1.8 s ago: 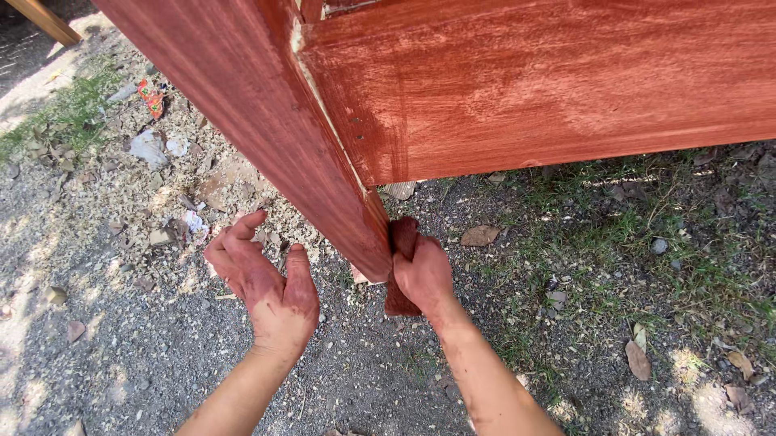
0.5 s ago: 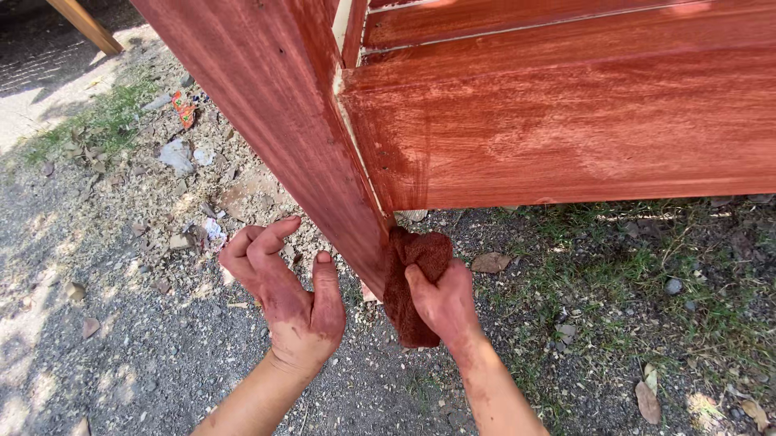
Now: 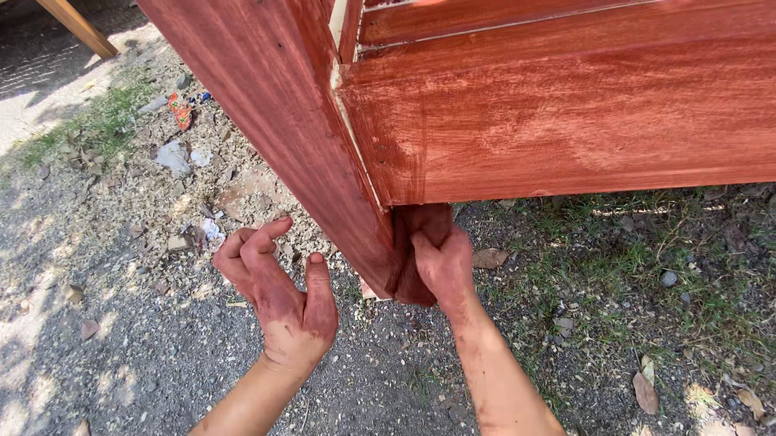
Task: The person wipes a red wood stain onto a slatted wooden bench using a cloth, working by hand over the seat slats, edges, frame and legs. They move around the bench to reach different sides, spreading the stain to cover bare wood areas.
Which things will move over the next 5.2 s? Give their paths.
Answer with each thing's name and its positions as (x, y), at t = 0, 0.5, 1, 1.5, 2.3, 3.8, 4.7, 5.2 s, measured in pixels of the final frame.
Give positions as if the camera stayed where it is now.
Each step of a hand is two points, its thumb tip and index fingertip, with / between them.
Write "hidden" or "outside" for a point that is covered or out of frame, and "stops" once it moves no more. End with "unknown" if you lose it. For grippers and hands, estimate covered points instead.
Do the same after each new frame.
red-stained cloth: (415, 252) (408, 290) (408, 262) (402, 276) hidden hidden hidden (308, 79)
left hand: (313, 259)/(282, 223) (331, 252)/(302, 218) (304, 258)/(278, 224) (283, 228)/(270, 200) outside unknown
right hand: (411, 236)/(410, 223) (400, 271)/(411, 241) (405, 280)/(426, 239) (396, 284)/(402, 242) unknown

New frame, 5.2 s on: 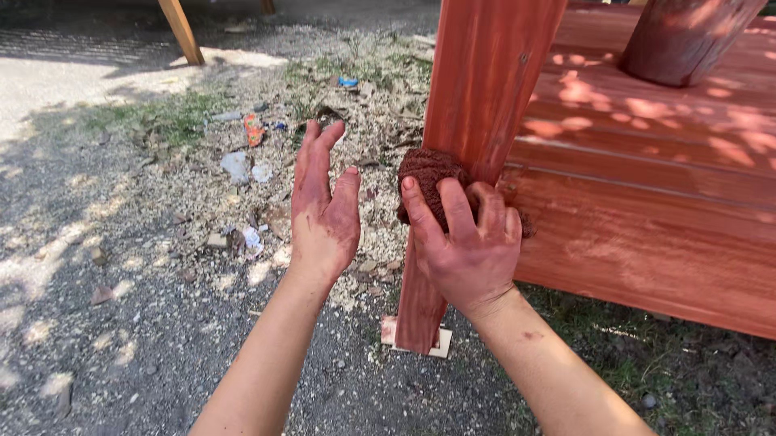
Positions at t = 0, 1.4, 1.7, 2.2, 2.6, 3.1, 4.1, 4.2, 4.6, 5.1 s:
red-stained cloth: (436, 188) (428, 311) (422, 339) (462, 342) (439, 342) (469, 348) (474, 312) (450, 331) (433, 359) (431, 334)
left hand: (353, 171)/(337, 125) (368, 269)/(360, 237) (364, 272)/(355, 240) (367, 271)/(357, 238) (367, 281)/(356, 252) (385, 274)/(372, 242) (382, 301)/(372, 271) (380, 303)/(370, 272) (399, 326)/(397, 322) (383, 305)/(377, 289)
right hand: (429, 227)/(414, 193) (417, 316)/(404, 300) (411, 356)/(389, 338) (448, 368)/(419, 356) (432, 363)/(412, 346) (445, 375)/(441, 363) (485, 294)/(477, 277) (465, 305)/(457, 297) (446, 326)/(441, 315) (452, 320)/(461, 299)

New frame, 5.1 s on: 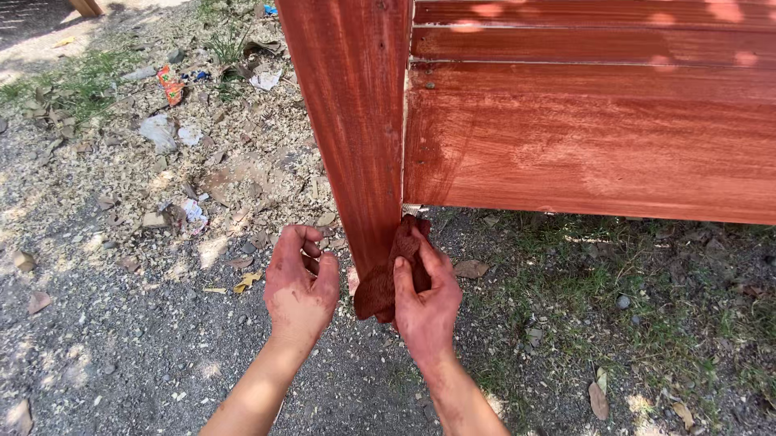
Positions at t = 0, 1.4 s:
red-stained cloth: (390, 276) outside
left hand: (327, 255)/(316, 239) outside

